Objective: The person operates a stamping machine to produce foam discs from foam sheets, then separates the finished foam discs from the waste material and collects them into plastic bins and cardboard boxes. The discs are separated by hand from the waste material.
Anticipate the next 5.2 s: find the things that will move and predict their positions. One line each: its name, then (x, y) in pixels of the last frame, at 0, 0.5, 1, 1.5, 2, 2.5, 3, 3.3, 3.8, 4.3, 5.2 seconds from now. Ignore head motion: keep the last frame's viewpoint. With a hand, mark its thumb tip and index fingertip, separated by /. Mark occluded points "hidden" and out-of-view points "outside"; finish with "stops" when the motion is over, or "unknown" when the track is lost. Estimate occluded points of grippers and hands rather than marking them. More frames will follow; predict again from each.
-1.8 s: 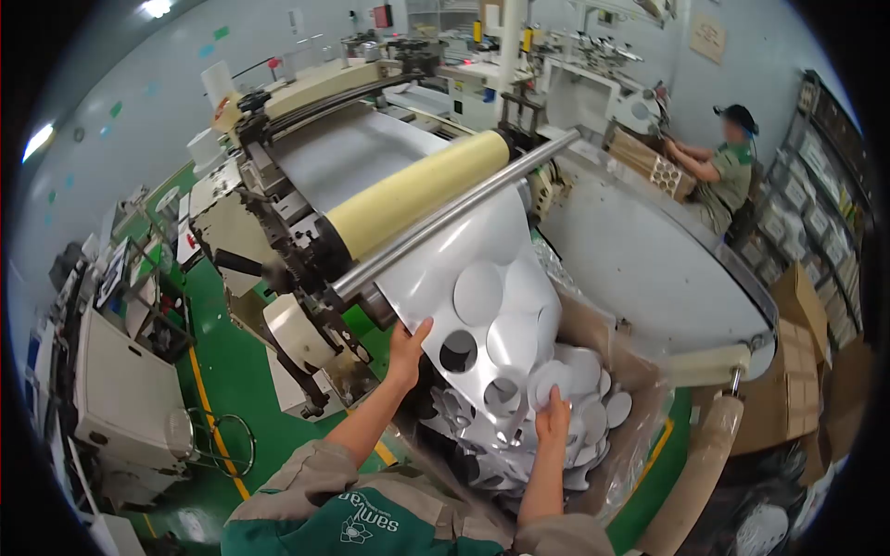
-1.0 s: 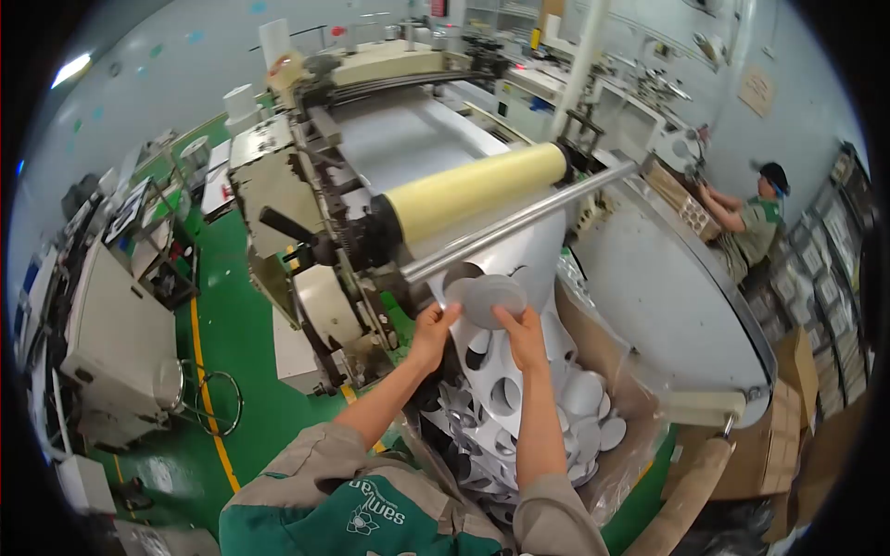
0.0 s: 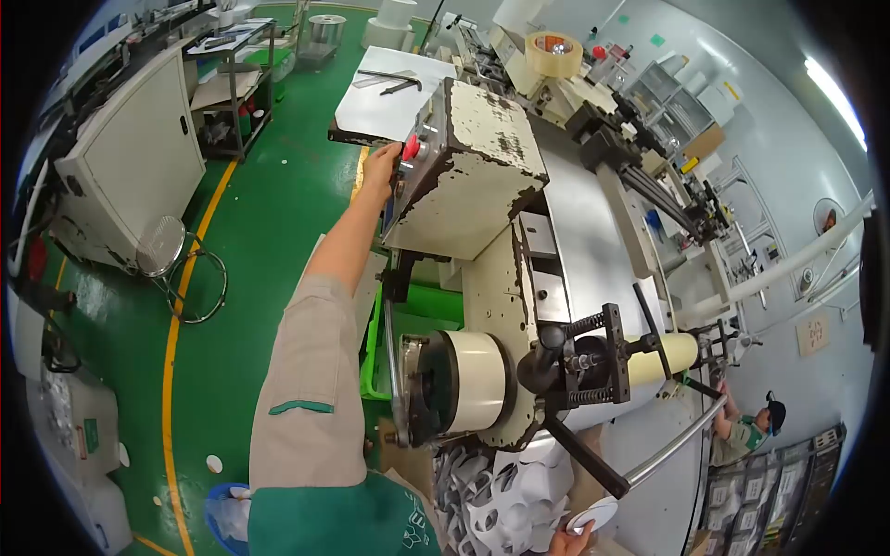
stack of silver-white foam discs: (592, 516) (584, 527) (554, 529) (608, 529) outside (595, 522) (601, 517) (595, 471) (615, 474) (616, 494) (606, 504)
long silver die-cut foam sheet: (591, 413) (591, 413) (604, 428) (633, 470) (611, 475) (598, 431) (598, 446) (622, 437) (608, 405) stops
left hand: (400, 144)/(402, 146) (358, 156)/(362, 163) (549, 464)/(545, 440) (580, 532)/(582, 519) (554, 545)/(554, 545) (566, 484)/(565, 474) (582, 443)/(581, 435) (588, 463)/(592, 457) (494, 423)/(497, 407) (388, 145)/(392, 154) (402, 139)/(398, 145)
right hand: (592, 515)/(590, 506) (582, 538)/(583, 530) (557, 536)/(557, 526) (610, 535)/(615, 523) outside/(564, 551) (597, 528)/(604, 513) (608, 522)/(607, 510) (601, 483)/(611, 463) (617, 483)/(624, 471) (616, 502)/(615, 492) (611, 513)/(614, 499)

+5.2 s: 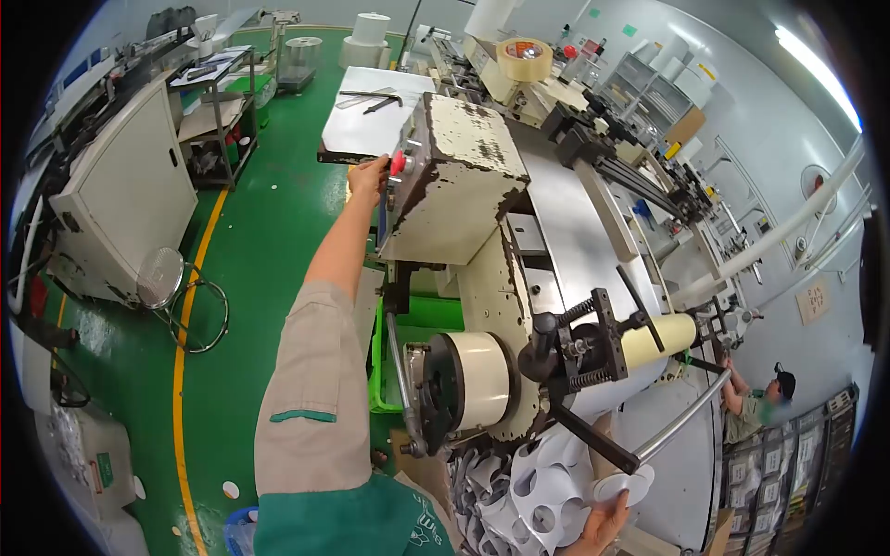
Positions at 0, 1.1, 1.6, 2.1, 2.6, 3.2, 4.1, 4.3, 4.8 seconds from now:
stack of silver-white foam discs: (622, 486) (607, 481) (558, 538) outside (579, 510) (587, 509) (615, 464) (594, 448) (609, 440)
long silver die-cut foam sheet: (612, 393) (628, 418) (620, 442) (610, 441) (607, 430) (605, 418) (631, 418) stops
left hand: (388, 155)/(385, 161) (575, 480)/(575, 469) (561, 527)/(560, 530) (582, 494)/(578, 476) (575, 464)/(569, 451) (577, 448)/(563, 434) (594, 436)/(591, 436) (587, 441)/(582, 437) (585, 429)/(587, 424)
right hand: (628, 495)/(629, 481) (615, 485)/(615, 473) (563, 540)/(561, 530) outside (586, 511)/(586, 500) (590, 514)/(587, 503) (616, 472)/(620, 455) (598, 458)/(593, 445) (614, 448)/(606, 433)

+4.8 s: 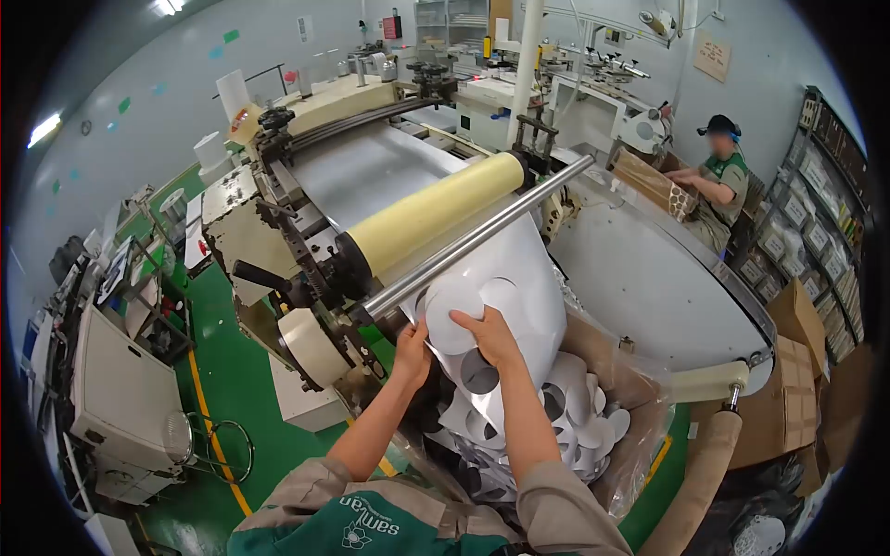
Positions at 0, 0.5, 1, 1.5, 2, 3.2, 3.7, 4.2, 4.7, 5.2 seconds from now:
stack of silver-white foam discs: (455, 313) (492, 302) (525, 335) (514, 301) (573, 377) (542, 412) (598, 430) (539, 419) (515, 381) (509, 378)
long silver die-cut foam sheet: (501, 278) (465, 273) (471, 284) (461, 295) (479, 292) (505, 302) (488, 300) (503, 311) (491, 308) (473, 298)
left hand: (424, 319)/(433, 313) (408, 294)/(425, 285) (401, 320)/(429, 308) (485, 322)/(495, 314) (481, 294)/(498, 295) (511, 415)/(525, 415) (488, 370)/(487, 361) (504, 424)/(506, 409) (490, 395)/(495, 382) (476, 377)/(481, 372)
right hand: (459, 316)/(456, 308) (492, 312)/(494, 296) (530, 331)/(524, 324) (517, 309)/(517, 297) (575, 375)/(579, 370) (542, 420)/(542, 402) (600, 430)/(609, 416) (540, 423)/(540, 412) (527, 391)/(530, 373) (513, 387)/(512, 373)

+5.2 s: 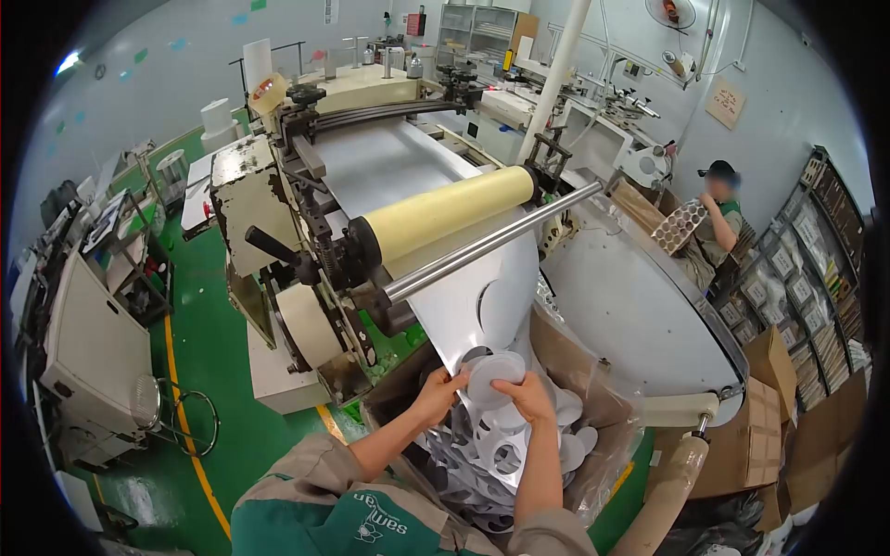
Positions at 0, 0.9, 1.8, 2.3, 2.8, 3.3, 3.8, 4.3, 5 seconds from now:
stack of silver-white foam discs: (496, 379) (510, 330) (588, 355) (552, 291) (592, 331) (562, 435) (584, 457) (552, 449) (550, 442)
long silver die-cut foam sheet: (473, 299) (469, 287) (472, 297) (491, 301) (487, 309) (489, 312) (486, 312) (493, 317) (485, 306)
left hand: (466, 375)/(470, 371) (427, 302)/(434, 298) (452, 307)/(469, 311) (479, 293)/(501, 300) (507, 312)/(535, 318) (502, 414)/(503, 412) (474, 381)/(473, 372) (480, 400)/(479, 393) (468, 365)/(467, 364)
right hand: (501, 389)/(500, 375) (515, 339)/(521, 323) (589, 361)/(589, 353) (565, 297)/(561, 283) (601, 350)/(606, 340) (562, 444)/(581, 418) (581, 462)/(588, 452) (554, 452)/(550, 443) (557, 444)/(553, 435)

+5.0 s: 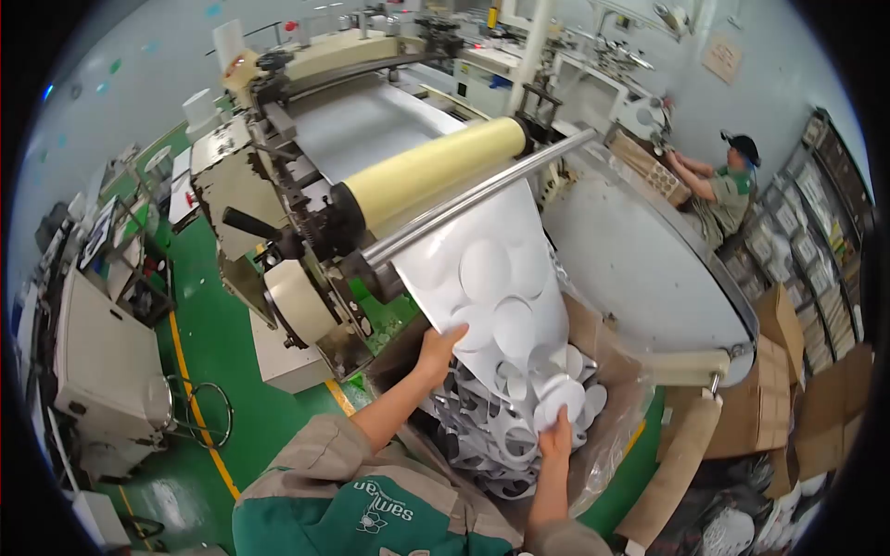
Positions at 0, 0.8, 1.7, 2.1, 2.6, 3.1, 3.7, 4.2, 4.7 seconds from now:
stack of silver-white foam discs: (559, 404) (526, 342) (540, 352) (454, 276) (512, 345) (466, 356) (488, 387) (543, 429) (531, 402)
long silver die-cut foam sheet: (480, 264) (469, 263) (439, 245) (438, 229) (367, 242) (367, 242) (367, 242) (367, 242) (510, 298)
small black control knob: hidden hidden hidden hidden (159, 189) (190, 201) (190, 201) hidden hidden
left hand: (466, 328)/(466, 327) (469, 331)/(471, 329) (412, 275)/(417, 274) (424, 284)/(423, 287) (176, 255)/(181, 249) (200, 205)/(202, 200) (199, 207)/(199, 203) (391, 405)/(404, 364) (499, 391)/(504, 393)
right hand: (566, 406)/(561, 397) (523, 356)/(521, 349) (545, 358)/(545, 347) (454, 268)/(460, 253) (525, 346)/(521, 337) (443, 334)/(465, 335) (470, 362)/(492, 364) (546, 435)/(545, 430) (541, 410)/(542, 392)

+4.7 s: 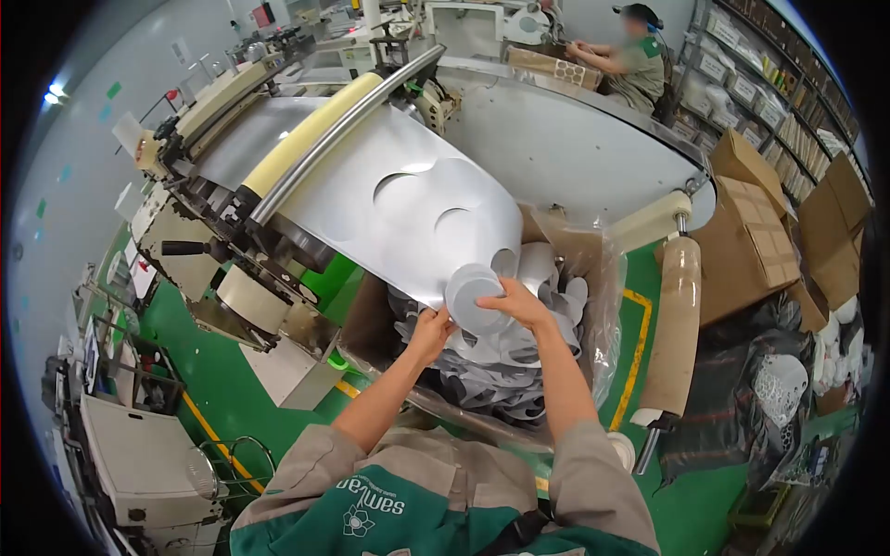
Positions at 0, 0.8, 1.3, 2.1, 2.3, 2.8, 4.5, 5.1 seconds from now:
stack of silver-white foam discs: (477, 299) (454, 279) (532, 267) (380, 224) (439, 230) (372, 213) hidden (378, 270)
long silver die-cut foam sheet: (403, 208) (364, 198) (374, 205) (363, 174) (361, 200) (334, 194) hidden (235, 231)
left hand: (447, 304)/(456, 304) (416, 273)/(427, 269) (386, 255)/(392, 254) (342, 236)/(348, 229) (318, 225)/(319, 219) (314, 246)/(321, 241) (155, 270)/(155, 269) (207, 361)/(217, 350)
right hand: (487, 302)/(486, 287) (460, 283)/(458, 267) (530, 270)/(527, 261) (389, 228)/(392, 216) (436, 228)/(439, 214) (378, 212)/(375, 207) (340, 295)/(375, 263) (371, 284)/(387, 260)

